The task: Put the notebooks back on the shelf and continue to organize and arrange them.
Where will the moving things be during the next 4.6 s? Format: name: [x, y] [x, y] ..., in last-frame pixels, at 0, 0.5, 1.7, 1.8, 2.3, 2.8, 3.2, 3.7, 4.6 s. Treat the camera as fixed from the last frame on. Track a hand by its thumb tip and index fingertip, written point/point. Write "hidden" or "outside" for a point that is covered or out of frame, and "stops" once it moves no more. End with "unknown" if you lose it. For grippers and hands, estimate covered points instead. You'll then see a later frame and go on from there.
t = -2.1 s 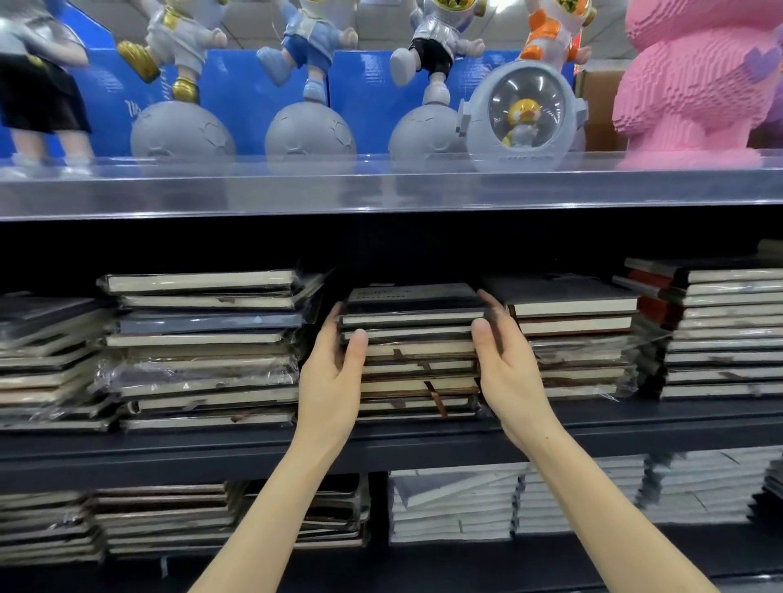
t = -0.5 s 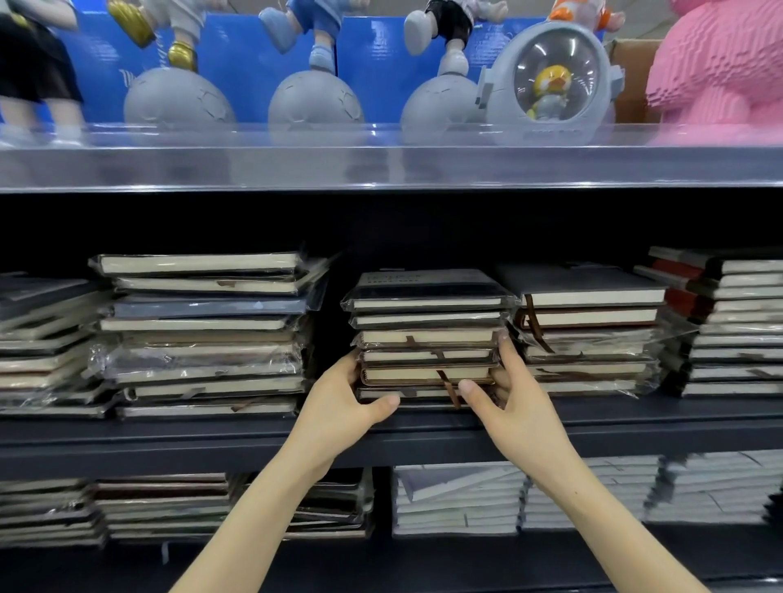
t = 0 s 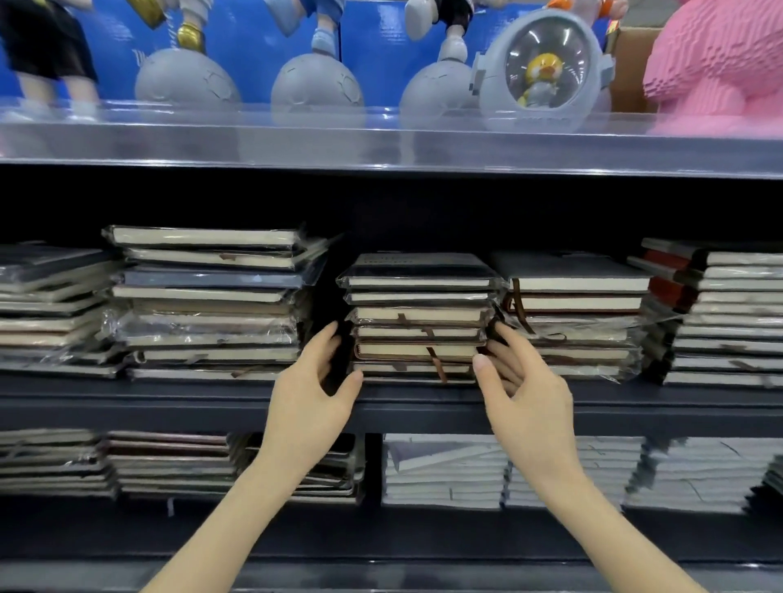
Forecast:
tall wrapped notebook stack with a blue notebook: [210, 304] [207, 308] [232, 311] [232, 312] [224, 313] [224, 313] [216, 311] [228, 312] [225, 313]
left hand: [360, 373]/[340, 319] [153, 354]/[106, 320] [178, 352]/[160, 331] [177, 381]/[162, 337] [163, 369]/[152, 343] [157, 352]/[156, 341] [153, 358]/[142, 327] [155, 335]/[145, 309] [155, 337]/[145, 325]
right hand: [477, 355]/[491, 318] [243, 362]/[296, 306] [243, 354]/[314, 320] [247, 367]/[288, 338] [261, 373]/[274, 350] [274, 343]/[279, 343] [264, 364]/[275, 333] [278, 338]/[283, 330] [284, 336]/[281, 345]

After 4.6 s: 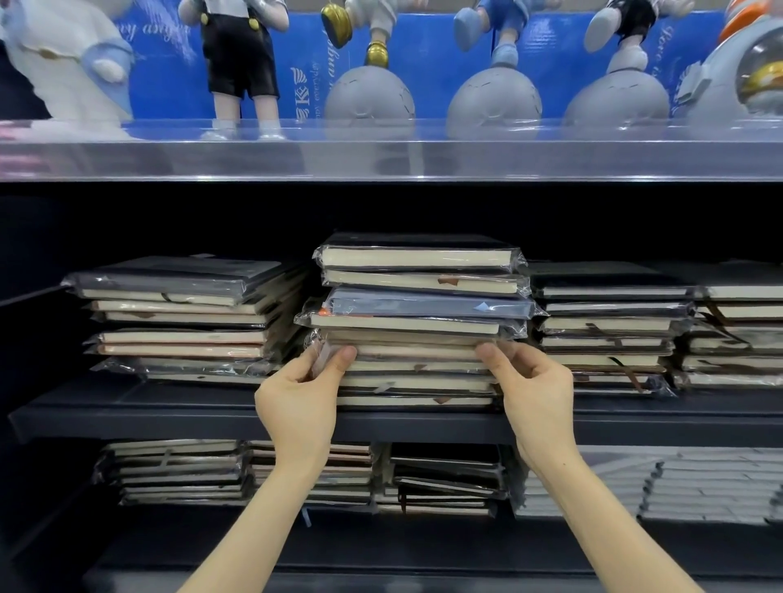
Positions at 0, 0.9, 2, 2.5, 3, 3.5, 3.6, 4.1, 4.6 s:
left hand: [353, 348]/[335, 336] [353, 301]/[309, 272] [352, 297]/[312, 266] [359, 294]/[324, 258] [318, 248]/[331, 233] [330, 261]/[332, 238] [342, 273]/[325, 237] [356, 292]/[323, 245] [337, 276]/[326, 254]
right hand: [479, 347]/[484, 355] [503, 309]/[503, 281] [488, 300]/[493, 274] [491, 292]/[508, 256] [500, 270]/[505, 240] [497, 272]/[509, 241] [498, 273]/[509, 242] [498, 271]/[504, 240] [489, 271]/[501, 238]

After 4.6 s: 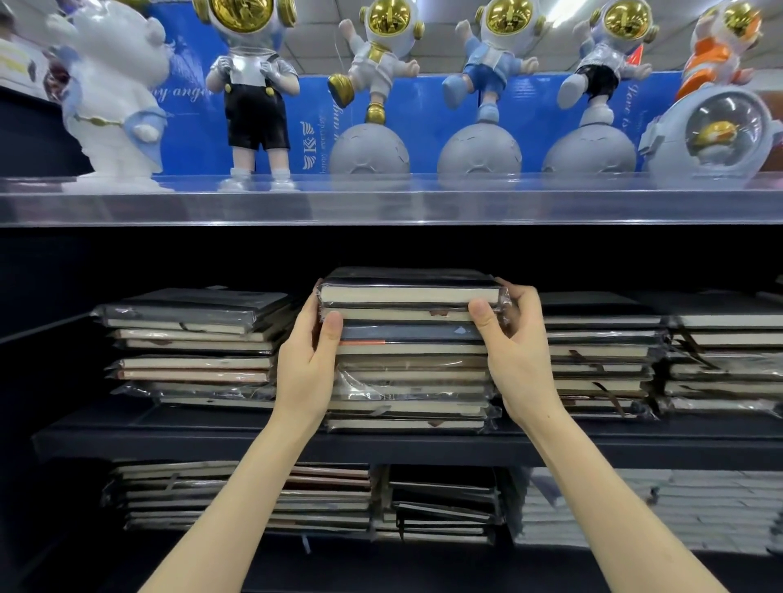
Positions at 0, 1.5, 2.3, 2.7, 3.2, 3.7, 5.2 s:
left hand: [337, 307]/[328, 287] [347, 370]/[328, 339] [338, 355]/[321, 330] [335, 338]/[341, 325] [355, 358]/[328, 329] [357, 363]/[347, 358] [360, 400]/[341, 397]
right hand: [474, 302]/[486, 272] [459, 377]/[462, 352] [472, 366]/[475, 342] [473, 344]/[463, 337] [466, 358]/[468, 336] [448, 366]/[484, 335] [451, 401]/[464, 372]

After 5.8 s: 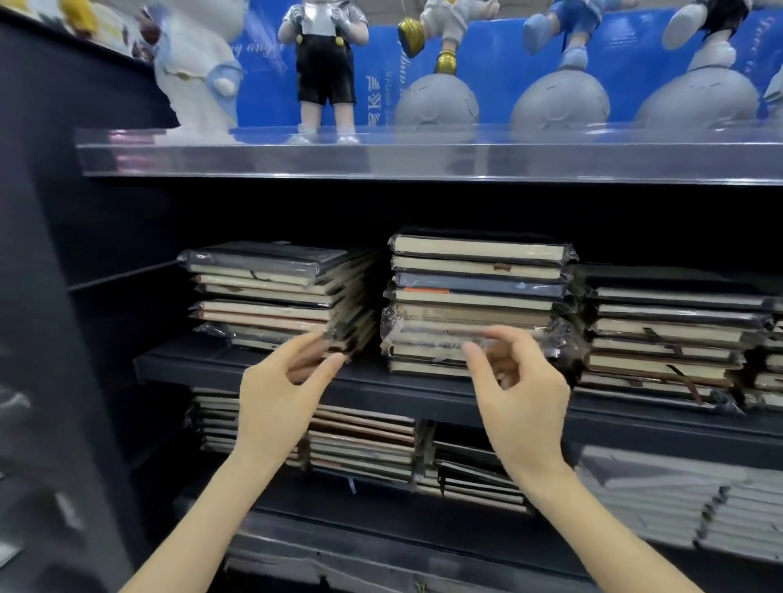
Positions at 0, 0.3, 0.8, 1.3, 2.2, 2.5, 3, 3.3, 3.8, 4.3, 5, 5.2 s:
wrapped notebook stack with gray top cover: [272, 300] [272, 300] [270, 296] [283, 305] [285, 305] [287, 304] [292, 305] [291, 304] [283, 303] [280, 303] [273, 302] [273, 301]
left hand: [341, 358]/[327, 329] [188, 282]/[175, 268] [239, 318]/[246, 313] [238, 338]/[226, 317] [227, 308]/[239, 308] [236, 310]/[244, 308] [239, 337]/[238, 302] [239, 335]/[238, 303] [240, 310]/[230, 273] [225, 301]/[220, 265] [210, 255]/[221, 239] [216, 273]/[213, 241]
right hand: [464, 341]/[474, 329] [317, 305]/[342, 259] [266, 324]/[333, 295] [294, 345]/[339, 319] [321, 311]/[361, 288] [317, 311]/[361, 289] [307, 342]/[355, 295] [305, 339]/[355, 297] [296, 311]/[339, 276] [295, 313]/[338, 282] [325, 256]/[339, 244] [318, 272]/[335, 247]

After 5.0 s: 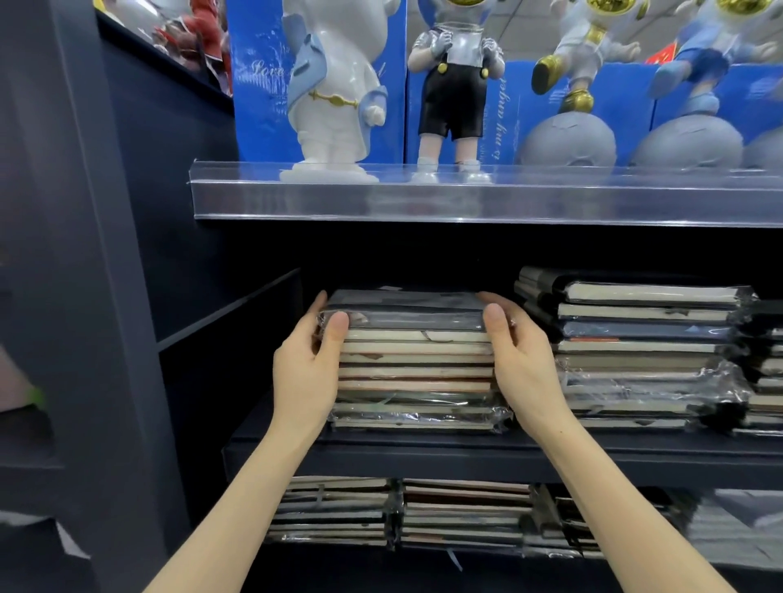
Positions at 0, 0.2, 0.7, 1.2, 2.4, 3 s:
left hand: [341, 311]/[332, 288] [353, 332]/[325, 291] [354, 339]/[341, 305] [333, 303]/[335, 279] [302, 336]/[347, 338] [310, 300]/[330, 275]
right hand: [490, 308]/[475, 289] [479, 326]/[476, 293] [477, 328]/[477, 294] [487, 314]/[481, 292] [486, 339]/[469, 328] [483, 306]/[469, 282]

